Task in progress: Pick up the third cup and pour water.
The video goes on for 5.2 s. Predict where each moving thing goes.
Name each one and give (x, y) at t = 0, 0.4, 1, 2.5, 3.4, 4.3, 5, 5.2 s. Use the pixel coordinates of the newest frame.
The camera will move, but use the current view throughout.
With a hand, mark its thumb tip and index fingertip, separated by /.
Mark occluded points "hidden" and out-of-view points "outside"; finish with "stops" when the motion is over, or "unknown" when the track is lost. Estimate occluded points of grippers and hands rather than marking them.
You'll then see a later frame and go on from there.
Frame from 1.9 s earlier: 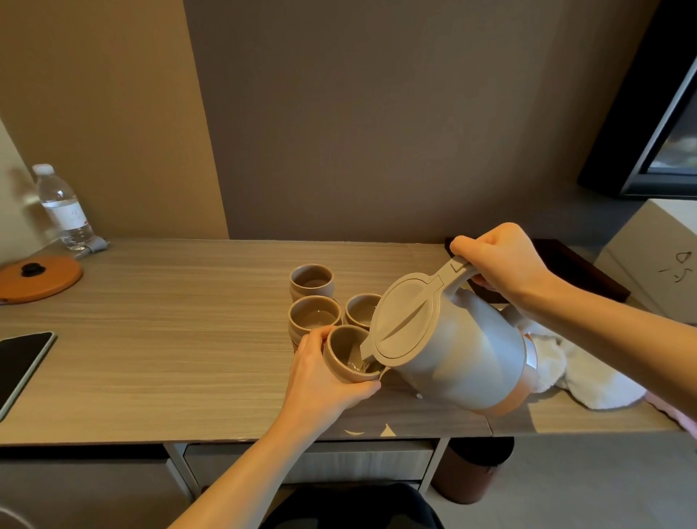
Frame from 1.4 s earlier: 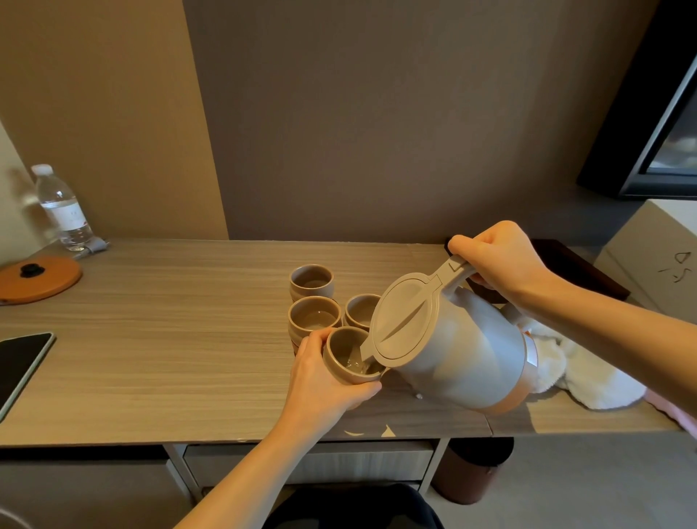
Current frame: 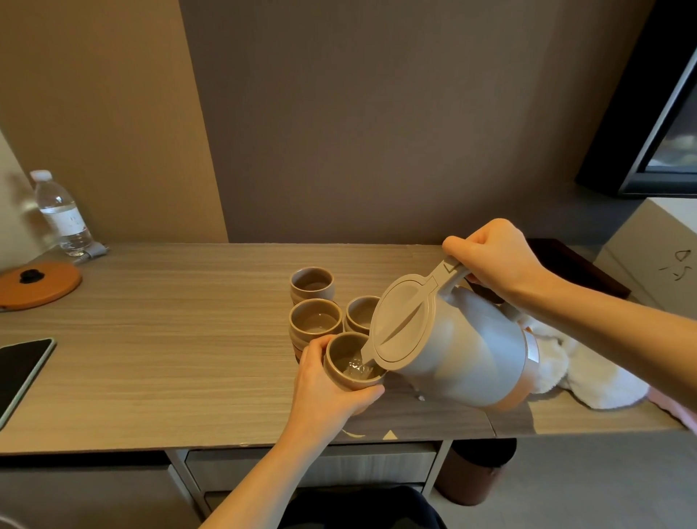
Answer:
beige kettle with orange base: (452, 342) (452, 339) (452, 338) (455, 336) (460, 340) (472, 309) (464, 310) (459, 312)
glazed ceramic cup with orange base: (355, 363) (355, 363) (354, 365) (356, 363) (357, 357) (357, 277) (372, 267) (374, 274)
left hand: (391, 393)/(347, 339) (391, 392)/(346, 339) (390, 393)/(345, 340) (393, 389)/(345, 336) (397, 385)/(345, 328) (383, 279)/(343, 246) (391, 270)/(367, 249) (385, 280)/(370, 270)
right hand: (444, 240)/(456, 275) (440, 236)/(452, 272) (433, 237)/(446, 272) (437, 238)/(447, 267) (474, 234)/(477, 266) (550, 221)/(538, 240) (531, 237)/(521, 249) (523, 239)/(513, 251)

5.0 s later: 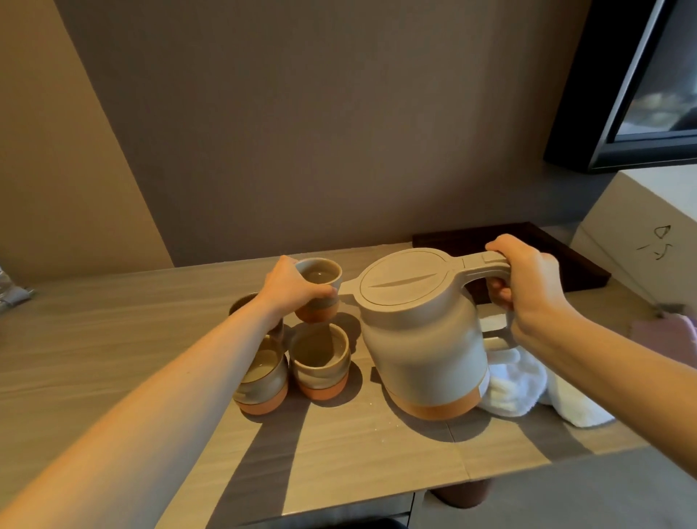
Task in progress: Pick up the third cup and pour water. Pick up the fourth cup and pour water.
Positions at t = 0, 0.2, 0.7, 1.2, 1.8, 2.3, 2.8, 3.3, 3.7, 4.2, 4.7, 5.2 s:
beige kettle with orange base: (420, 335) (416, 336) (412, 337) (410, 339) (405, 352) (400, 356) (388, 360) (386, 367) (390, 379) (405, 399) (403, 412) (400, 413)
glazed ceramic cup with orange base: (317, 289) (323, 294) (320, 304) (318, 304) (308, 309) stops
glazed ceramic cup with orange base: (248, 310) (248, 310) (248, 310) (248, 310) (255, 314) (252, 310) (212, 287) (202, 394) (244, 437) (273, 434) (282, 441) (285, 444)
left hand: (340, 290)/(313, 266) (337, 299)/(321, 289) (337, 315)/(315, 306) (326, 297)/(312, 297) (279, 327)/(238, 307) (276, 320)/(239, 297) (240, 279)/(196, 253) (243, 399)/(197, 348) (296, 482)/(249, 391) (320, 469)/(275, 393) (328, 480)/(285, 402) (328, 483)/(287, 405)
right hand: (487, 242)/(479, 255) (479, 244)/(472, 256) (471, 248)/(464, 261) (469, 248)/(461, 261) (461, 255)/(455, 274) (453, 258)/(448, 276) (445, 251)/(439, 272) (440, 240)/(438, 273) (430, 245)/(429, 283) (417, 268)/(424, 308) (394, 282)/(413, 333) (377, 288)/(402, 330)

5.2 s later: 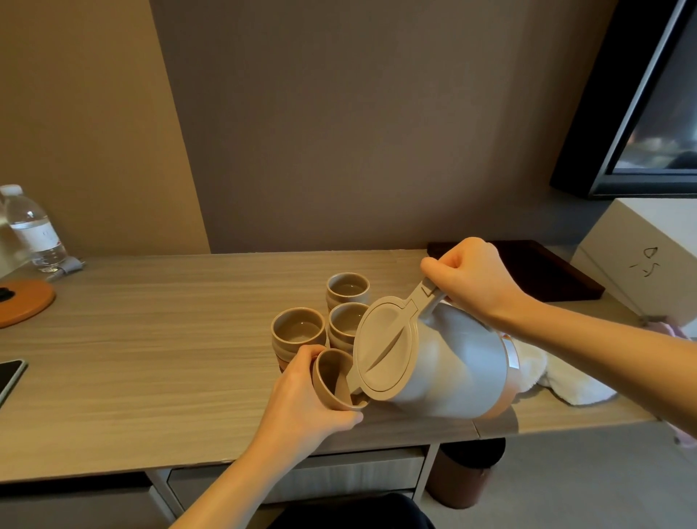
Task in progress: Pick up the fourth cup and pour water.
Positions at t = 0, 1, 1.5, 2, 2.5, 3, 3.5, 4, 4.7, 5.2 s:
beige kettle with orange base: (436, 359) (435, 358) (433, 355) (433, 355) (432, 351) (432, 349) (431, 348) (431, 347) (431, 344) (426, 343)
right hand: (422, 262)/(439, 296) (416, 261)/(436, 296) (413, 256)/(432, 294) (414, 257)/(441, 292) (412, 255)/(438, 289) (408, 250)/(432, 288) (404, 250)/(426, 287) (402, 249)/(422, 286) (395, 247)/(422, 284) (387, 245)/(413, 283)

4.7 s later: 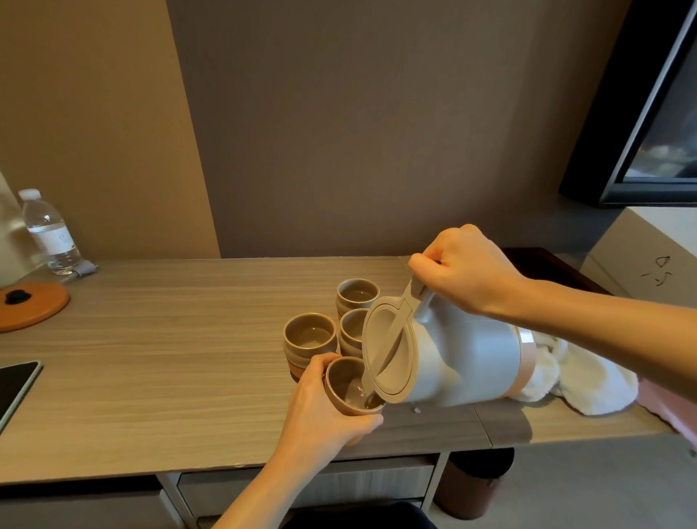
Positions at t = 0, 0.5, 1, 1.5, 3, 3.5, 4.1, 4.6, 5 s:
beige kettle with orange base: (446, 351) (441, 350) (439, 351) (439, 351) (441, 342) (441, 332) (439, 332) (441, 336) (447, 337)
glazed ceramic cup with orange base: (353, 388) (349, 389) (350, 389) (349, 389) (322, 334) (312, 273) (312, 287) (315, 296) (316, 296)
left hand: (387, 421)/(351, 362) (386, 421)/(346, 362) (387, 424)/(347, 364) (387, 423)/(345, 364) (352, 341)/(311, 298) (335, 271)/(298, 241) (330, 289)/(299, 271) (332, 305)/(302, 283) (327, 283)/(292, 258)
right hand: (410, 255)/(438, 291) (402, 252)/(428, 291) (399, 254)/(434, 290) (398, 255)/(431, 292) (488, 244)/(485, 266) (491, 248)/(488, 267) (490, 256)/(486, 272) (496, 260)/(491, 276) (510, 264)/(508, 282)

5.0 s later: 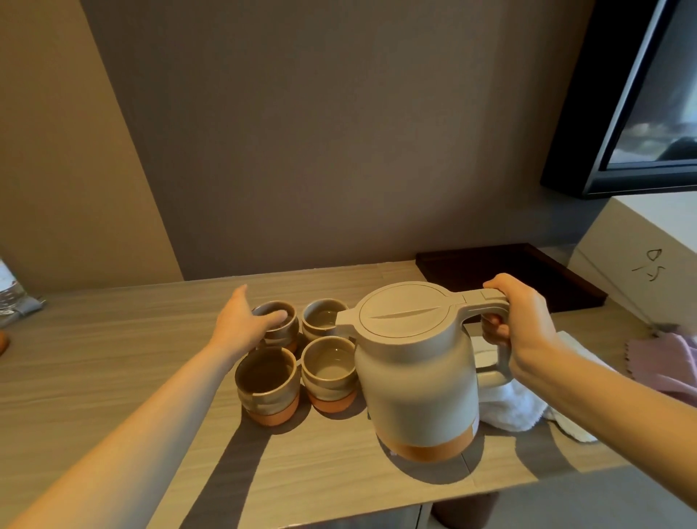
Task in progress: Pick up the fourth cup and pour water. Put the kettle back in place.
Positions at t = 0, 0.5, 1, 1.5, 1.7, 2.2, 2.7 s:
beige kettle with orange base: (416, 372) (417, 382) (423, 376) (419, 341) (413, 331) (406, 341) (414, 341)
left hand: (286, 310)/(247, 283) (383, 353)/(364, 325) (428, 358)/(388, 317) (418, 330)/(388, 295) (411, 322)/(382, 289) (402, 329)/(374, 292) (416, 342)/(383, 299)
right hand: (483, 283)/(481, 304) (500, 305)/(497, 325) (505, 318)/(504, 333) (494, 289)/(480, 298) (485, 281)/(472, 290) (478, 292)/(465, 300) (491, 294)/(481, 303)

